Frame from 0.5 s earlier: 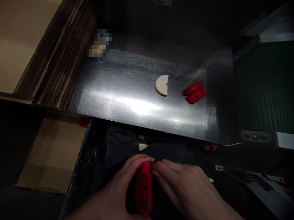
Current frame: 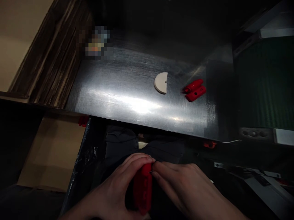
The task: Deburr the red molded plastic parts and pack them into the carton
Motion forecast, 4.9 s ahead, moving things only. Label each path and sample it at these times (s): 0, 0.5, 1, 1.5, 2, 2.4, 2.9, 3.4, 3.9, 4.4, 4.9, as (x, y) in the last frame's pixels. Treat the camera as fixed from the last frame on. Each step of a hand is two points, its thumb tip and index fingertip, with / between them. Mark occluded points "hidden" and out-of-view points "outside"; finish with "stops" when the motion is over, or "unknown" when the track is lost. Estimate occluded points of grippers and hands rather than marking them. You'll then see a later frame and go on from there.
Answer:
red molded plastic part: (143, 188) (144, 190) (143, 188) (147, 183) (148, 180) (144, 174) (146, 159) (131, 116) (129, 104) (129, 105) (132, 108)
metal scalpel-style trimming knife: hidden hidden hidden hidden hidden (172, 141) (186, 114) (187, 114) (190, 120) stops
beige half-round pad: (161, 82) (161, 82) (161, 82) (161, 82) (161, 82) (161, 82) (161, 82) (161, 82) (162, 78) (145, 113) (151, 110)
left hand: (146, 216)/(151, 160) (146, 219)/(151, 163) (143, 213)/(151, 161) (148, 207)/(155, 158) (147, 202)/(155, 154) (148, 199)/(152, 148) (149, 189)/(144, 135) (129, 128)/(123, 100) (127, 106)/(124, 96) (135, 111)/(124, 98) (139, 114)/(124, 100)
right hand: (154, 175)/(150, 179) (154, 176)/(152, 184) (153, 175)/(153, 184) (155, 171)/(154, 181) (155, 168)/(154, 179) (167, 140)/(169, 158) (184, 115)/(184, 105) (184, 114)/(182, 107) (160, 81)/(167, 80) (146, 119)/(145, 120) (152, 115)/(151, 116)

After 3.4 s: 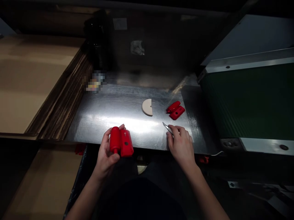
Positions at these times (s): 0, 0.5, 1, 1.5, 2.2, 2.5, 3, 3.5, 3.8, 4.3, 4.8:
red molded plastic part: (121, 142) (121, 130) (121, 131) (124, 133) (124, 132) (125, 132) (124, 132) (124, 132) (123, 133) (121, 134) (115, 144)
metal scalpel-style trimming knife: (174, 132) (178, 137) stops
beige half-round pad: (147, 107) (147, 105) (135, 137) (140, 133) (139, 135) (140, 133) (139, 132) (139, 133) (138, 135) (147, 123) (143, 116)
left hand: (119, 153)/(116, 128) (119, 132)/(117, 123) (125, 136)/(117, 125) (129, 138)/(117, 126) (133, 140)/(117, 126) (133, 140)/(117, 127) (132, 140)/(117, 126) (131, 139)/(116, 126) (130, 140)/(116, 126) (119, 137)/(116, 125) (104, 150)/(118, 132)
right hand: (170, 133)/(168, 127) (146, 108)/(151, 106) (135, 142)/(135, 143) (142, 137)/(142, 138) (140, 141)/(140, 139) (140, 140)/(141, 139) (139, 140)/(140, 139) (139, 141)/(139, 140) (138, 141)/(138, 138) (146, 125)/(147, 128) (148, 155)/(151, 165)

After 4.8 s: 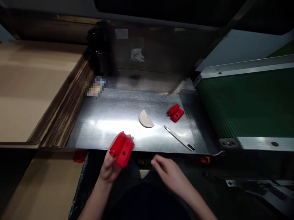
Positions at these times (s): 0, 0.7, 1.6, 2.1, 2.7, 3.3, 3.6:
red molded plastic part: (122, 149) (145, 169) (145, 167) (136, 177) (187, 175) (165, 190) (121, 192)
orange air blow gun: (205, 159) (230, 184) hidden hidden (230, 175) (206, 163) (206, 163)
left hand: (112, 155)/(122, 136) (129, 169)/(133, 162) (146, 177)/(138, 157) (123, 183)/(138, 171) (128, 179)/(142, 166) (132, 187)/(144, 169) (128, 203)/(133, 169)
right hand: (153, 159)/(157, 169) (215, 171)/(213, 169) unknown

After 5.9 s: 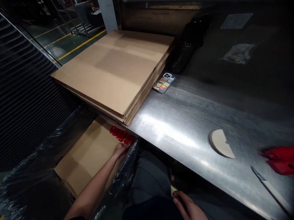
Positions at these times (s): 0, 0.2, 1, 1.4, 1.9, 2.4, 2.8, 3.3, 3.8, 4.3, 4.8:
red molded plastic part: (280, 159) (280, 159) (280, 159) (284, 156) (232, 215) outside outside outside outside outside outside
metal scalpel-style trimming knife: (273, 192) (273, 192) (273, 192) (273, 192) (273, 192) (270, 186) outside outside outside outside outside
left hand: (128, 145)/(126, 147) (125, 144)/(123, 146) (163, 153)/(153, 160) (199, 159)/(187, 164) outside/(234, 184) outside/(207, 204) outside outside outside outside outside

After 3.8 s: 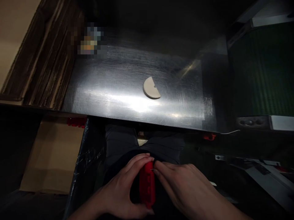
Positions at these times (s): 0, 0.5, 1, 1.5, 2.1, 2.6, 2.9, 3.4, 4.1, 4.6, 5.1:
red molded plastic part: (147, 185) (147, 187) (147, 188) (148, 187) (149, 185) (148, 186) (148, 186) (148, 184) (119, 137) (120, 116) (124, 116)
metal scalpel-style trimming knife: (155, 169) (156, 169) (157, 169) (158, 170) (158, 167) (157, 164) (157, 163) (166, 166) (183, 96) (190, 103) (190, 103)
beige half-round pad: (151, 88) (151, 88) (151, 88) (151, 88) (151, 88) (151, 88) (151, 88) (151, 88) (151, 88) (151, 92) (141, 120)
left hand: (150, 219)/(150, 159) outside/(151, 162) outside/(153, 163) outside/(153, 162) (150, 215)/(153, 158) outside/(153, 161) (149, 219)/(152, 160) (151, 218)/(153, 160) (103, 150)/(116, 119) (114, 121)/(114, 105) (133, 123)/(116, 108)
right hand: (157, 172)/(157, 182) (156, 175)/(157, 185) (156, 174)/(159, 186) (158, 171)/(160, 185) (158, 171)/(157, 182) (156, 170)/(158, 185) (157, 162)/(164, 179) (152, 171)/(162, 176) (180, 97)/(182, 89) (146, 95)/(149, 99) (142, 121)/(140, 120)

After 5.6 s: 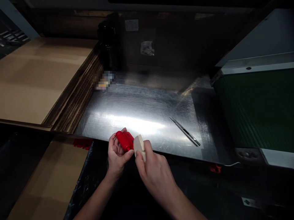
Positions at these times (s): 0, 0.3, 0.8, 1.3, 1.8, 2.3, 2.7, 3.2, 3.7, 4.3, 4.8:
red molded plastic part: (125, 140) (126, 140) (126, 140) (127, 140) (125, 141) (121, 140) (133, 173) (131, 162) (129, 161) (130, 161) (131, 165)
beige half-round pad: (139, 147) (141, 143) (141, 142) (142, 142) (146, 137) (150, 125) stops
orange air blow gun: (215, 169) (215, 169) (215, 169) (215, 169) (215, 169) (215, 169) (215, 169) (238, 210) (169, 202) (173, 203) (182, 197)
left hand: (133, 148)/(119, 133) (134, 148)/(119, 133) (132, 148)/(119, 133) (132, 149)/(119, 133) (127, 148)/(118, 132) (114, 145)/(117, 131) (117, 164)/(140, 159) (126, 153)/(137, 156) (125, 153)/(132, 154) (126, 153)/(132, 155) (132, 174)/(132, 153)
right hand: (140, 147)/(139, 146) (142, 148)/(141, 146) (142, 148)/(141, 146) (143, 147)/(143, 144) (146, 140)/(147, 140) (152, 161)/(148, 165) (202, 163)/(203, 163) (223, 197)/(215, 187) (168, 209)/(163, 203) (169, 204)/(166, 195) (177, 201)/(172, 186)

